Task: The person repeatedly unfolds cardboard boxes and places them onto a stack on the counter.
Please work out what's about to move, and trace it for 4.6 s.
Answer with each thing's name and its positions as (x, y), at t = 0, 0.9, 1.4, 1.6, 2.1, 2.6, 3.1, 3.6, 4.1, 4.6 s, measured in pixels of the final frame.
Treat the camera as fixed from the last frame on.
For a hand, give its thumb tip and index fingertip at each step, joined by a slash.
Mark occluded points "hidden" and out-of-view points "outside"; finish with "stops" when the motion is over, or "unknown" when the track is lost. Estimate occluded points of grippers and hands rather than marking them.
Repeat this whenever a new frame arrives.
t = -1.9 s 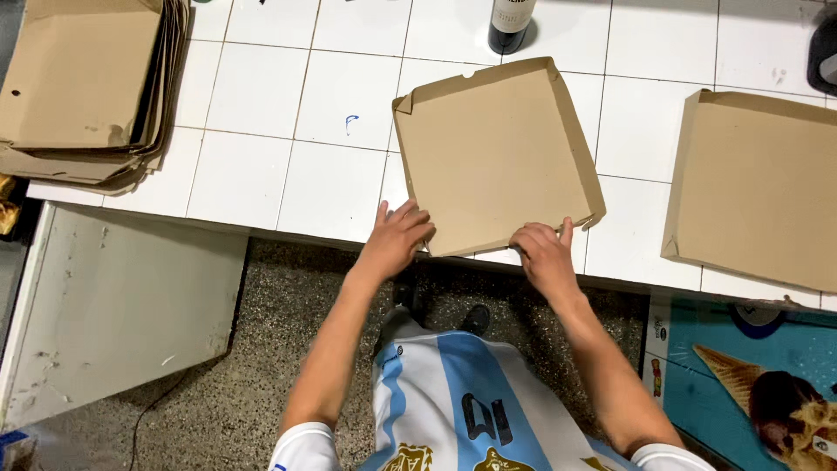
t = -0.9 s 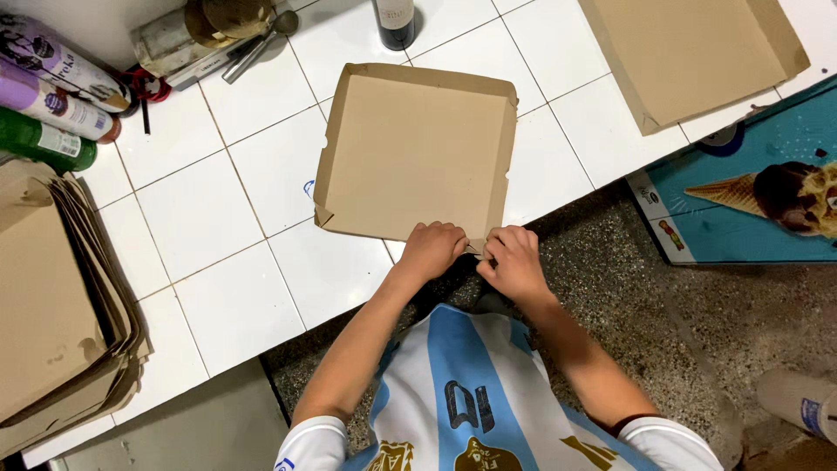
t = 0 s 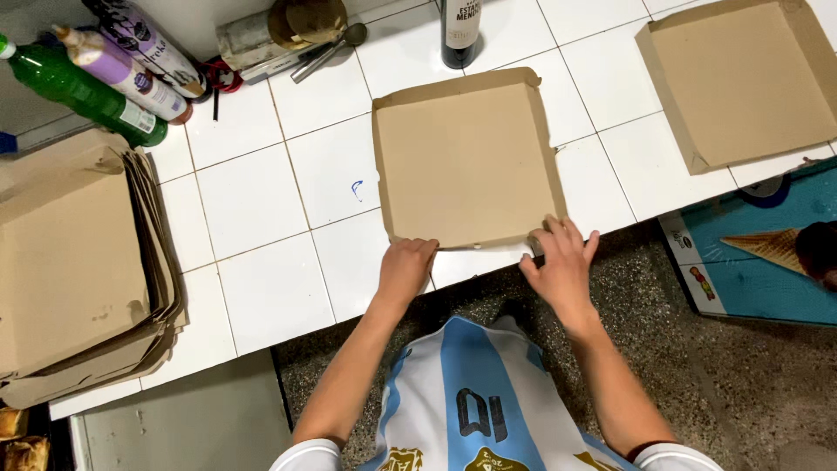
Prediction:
brown cardboard pizza box tray: (467, 161) (471, 161) (474, 163) (481, 164) (445, 181) (419, 177) (423, 171) (414, 171) (403, 172) (408, 177)
left hand: (432, 254)/(437, 247) (459, 256)/(451, 259) (462, 261)/(454, 258) (454, 268)/(449, 252) (450, 270)/(444, 268) (433, 270)/(431, 264) (409, 278)/(412, 275) (428, 266)/(423, 272) (434, 276)/(431, 272) (404, 269)/(396, 254)
right hand: (529, 256)/(531, 237) (461, 281)/(467, 271) (475, 281)/(476, 278) (484, 281)/(483, 277) (502, 283)/(495, 274) (471, 261)/(459, 244) (477, 247)/(470, 244) (435, 285)/(444, 284) (455, 282)/(455, 276) (467, 269)/(473, 259)

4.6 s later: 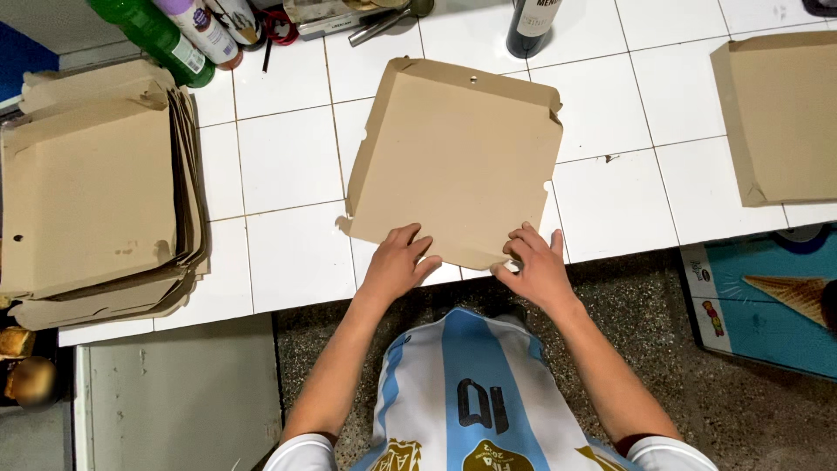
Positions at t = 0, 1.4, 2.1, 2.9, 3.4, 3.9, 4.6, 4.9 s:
brown cardboard pizza box tray: (455, 162) (386, 200) (118, 185) (139, 170) (144, 180) (124, 183) (133, 188) (132, 187)
left hand: (437, 255)/(428, 238) (292, 277)/(299, 267) (4, 252)/(13, 246) (43, 234)/(46, 224) (35, 246)/(25, 227) (15, 243)/(0, 209) (106, 182)/(84, 149) (118, 163)/(94, 137)
right hand: (498, 265)/(505, 256) (491, 218)/(486, 204) (159, 222)/(159, 193) (154, 206)/(163, 177) (193, 229)/(190, 197) (154, 241)/(157, 197) (186, 235)/(185, 212) (154, 236)/(165, 195)

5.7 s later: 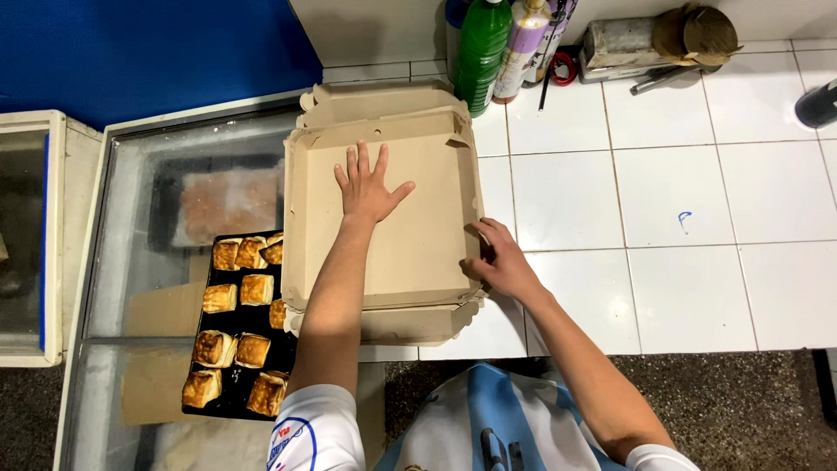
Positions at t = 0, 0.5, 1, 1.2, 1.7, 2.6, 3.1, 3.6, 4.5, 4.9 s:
brown cardboard pizza box tray: (382, 209) (384, 217) (395, 227) stops
brown cardboard pizza box tray: hidden hidden outside outside outside outside outside outside outside (831, 248)
left hand: (414, 185)/(384, 150) (455, 229)/(434, 204) (713, 374)/(698, 360) (815, 436)/(795, 421) outside outside outside outside (829, 356)/(791, 320) (694, 314)/(672, 281)
right hand: (470, 261)/(472, 221) (572, 293)/(569, 287) (707, 410)/(704, 419) (761, 466)/outside outside outside outside outside outside outside

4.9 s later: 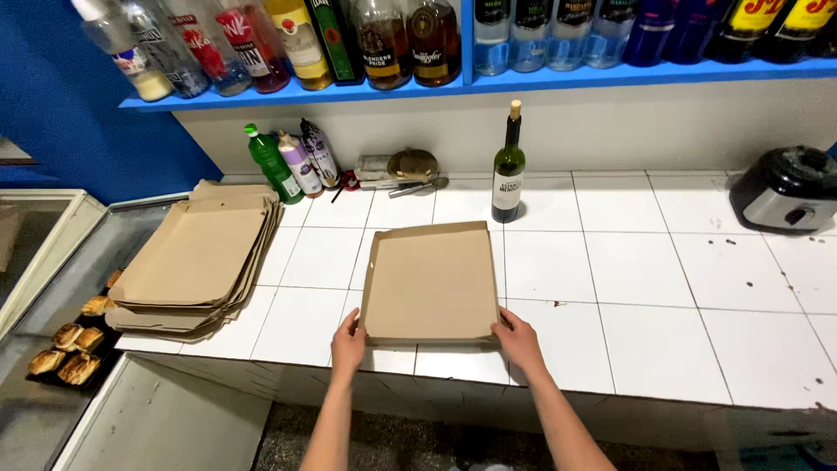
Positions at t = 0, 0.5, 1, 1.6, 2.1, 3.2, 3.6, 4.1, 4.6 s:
brown cardboard pizza box tray: (430, 283) (390, 271) (386, 274) (384, 277) (388, 280) (401, 273) (389, 275) stops
left hand: (363, 333)/(359, 309) (398, 328)/(399, 314) (418, 331)/(416, 335) (431, 327)/(424, 331) (383, 335)/(387, 328) (364, 343)/(368, 341) (361, 339)/(363, 339) (385, 335)/(379, 339) (387, 335)/(384, 341)
right hand: (488, 326)/(495, 309) (429, 324)/(444, 306) (423, 339)/(427, 331) (439, 345)/(443, 339) (458, 333)/(462, 330) (384, 350)/(384, 342) (384, 352)/(388, 345) (390, 357)/(397, 350) (396, 362)/(405, 361)

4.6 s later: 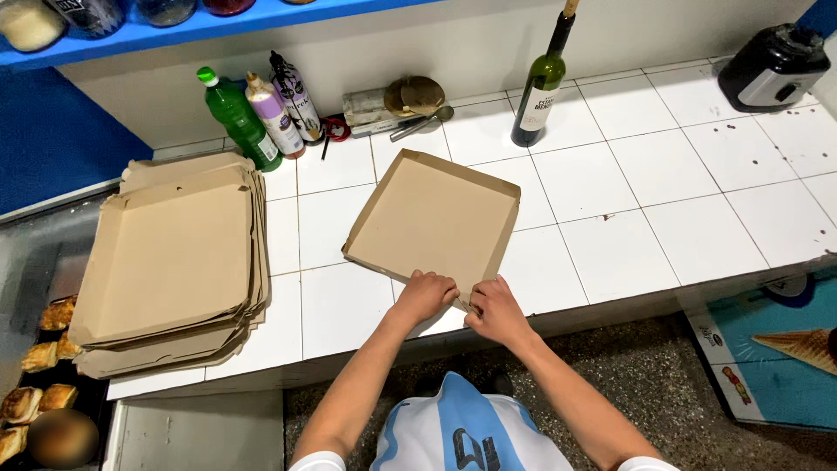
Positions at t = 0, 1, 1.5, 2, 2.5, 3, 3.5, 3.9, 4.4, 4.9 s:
brown cardboard pizza box tray: (434, 225) (456, 223) (454, 222) (453, 218) (443, 216) (443, 220) (441, 221) (443, 221) (459, 219) (467, 219)
left hand: (456, 289)/(449, 296) (446, 304)/(446, 293) (456, 308)/(457, 308) (460, 301)/(460, 302) (463, 291)/(458, 295) (471, 294)/(466, 297) (473, 296)/(468, 297) (455, 290)/(453, 287) (467, 302)/(471, 292) (441, 294)/(439, 295)
right hand: (469, 314)/(476, 310) (502, 289)/(495, 282) (491, 291)/(489, 280) (471, 311)/(474, 309) (477, 306)/(479, 304) (481, 309)/(484, 307) (487, 309)/(488, 309) (510, 296)/(511, 295) (501, 293)/(496, 288) (507, 284)/(505, 279)

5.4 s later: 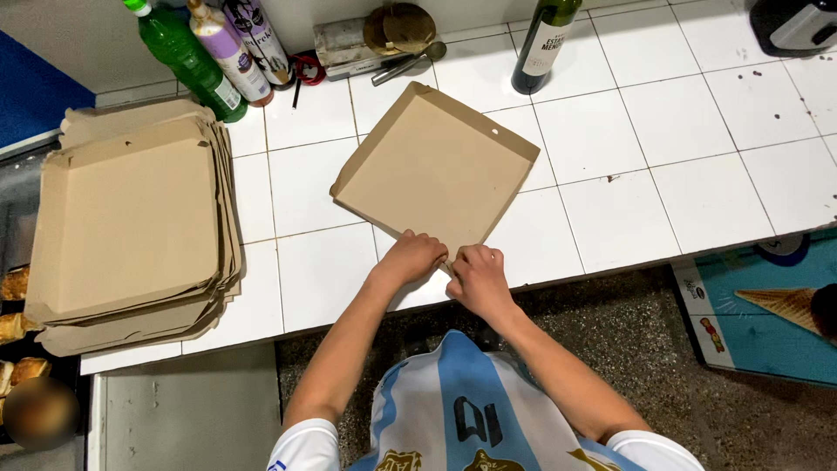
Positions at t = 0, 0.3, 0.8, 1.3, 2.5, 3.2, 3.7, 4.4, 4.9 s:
brown cardboard pizza box tray: (435, 174) (434, 173) (433, 173) (437, 183) (380, 211) (128, 218) (123, 218) (125, 221) (112, 218)
left hand: (443, 257)/(438, 261) (445, 255)/(440, 260) (428, 255)/(420, 246) (370, 231)/(356, 212) (297, 272)/(286, 257) (52, 279)/(37, 263) (43, 266)/(36, 232) (99, 262)/(79, 232) (116, 256)/(102, 228)
right hand: (455, 278)/(459, 275) (456, 275)/(459, 272) (471, 275)/(474, 264) (470, 263)/(481, 272) (479, 247)/(472, 229) (230, 246)/(233, 217) (210, 257)/(218, 231) (166, 273)/(186, 232) (216, 258)/(229, 237)

